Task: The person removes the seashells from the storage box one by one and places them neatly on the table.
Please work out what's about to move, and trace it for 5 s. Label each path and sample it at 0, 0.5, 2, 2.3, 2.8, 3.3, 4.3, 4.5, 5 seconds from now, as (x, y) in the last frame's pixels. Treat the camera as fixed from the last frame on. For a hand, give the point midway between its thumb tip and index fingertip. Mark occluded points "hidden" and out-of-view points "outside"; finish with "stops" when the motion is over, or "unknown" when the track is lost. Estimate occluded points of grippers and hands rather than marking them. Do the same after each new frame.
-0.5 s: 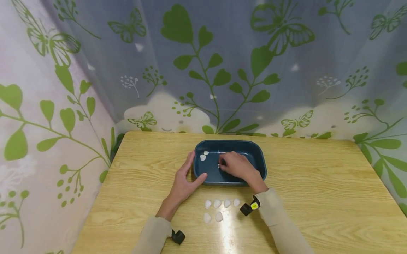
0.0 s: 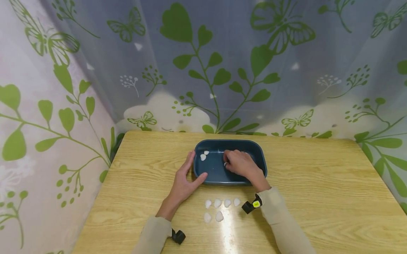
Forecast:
larger white seashell: (203, 157) (203, 157) (212, 167) (214, 171) stops
right hand: (225, 162) (222, 160) (211, 166) (214, 167) stops

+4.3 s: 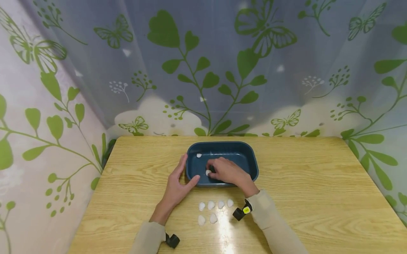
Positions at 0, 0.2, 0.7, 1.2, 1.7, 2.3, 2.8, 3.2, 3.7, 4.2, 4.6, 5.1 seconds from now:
larger white seashell: (209, 172) (209, 173) (209, 173) (210, 174) (209, 173) (209, 173) (211, 170) (215, 172) (219, 176) (223, 186) (225, 205) (224, 216)
right hand: (207, 171) (207, 171) (208, 172) (209, 173) (208, 172) (209, 171) (210, 168) (215, 171) (219, 175) (223, 184) (225, 202) (224, 212)

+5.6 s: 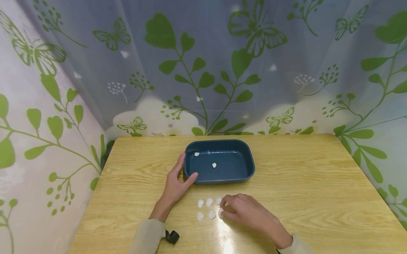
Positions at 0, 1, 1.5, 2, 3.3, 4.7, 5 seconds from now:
right hand: (221, 205) (219, 166) stops

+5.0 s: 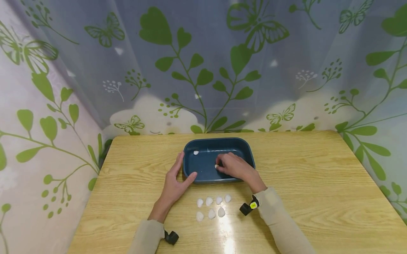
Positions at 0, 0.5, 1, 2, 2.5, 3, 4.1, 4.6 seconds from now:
small white seashell: (216, 166) (217, 165) (217, 165) (216, 166) (216, 166) (216, 165) (229, 174) (235, 192)
right hand: (215, 165) (216, 164) (217, 164) (216, 164) (216, 164) (215, 163) (228, 173) (236, 189)

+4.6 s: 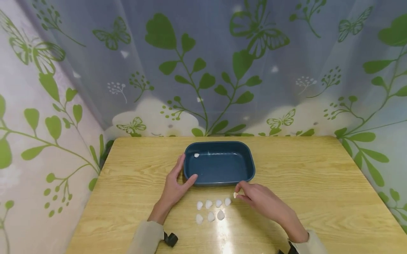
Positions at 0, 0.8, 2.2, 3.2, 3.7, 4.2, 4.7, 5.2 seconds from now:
small white seashell: (196, 155) (196, 155) (196, 155) (196, 155) (196, 155) (196, 156) (198, 159) (202, 165)
right hand: (236, 192) (235, 197) (223, 168) (207, 155) (199, 155) (197, 155) (198, 159) (200, 163)

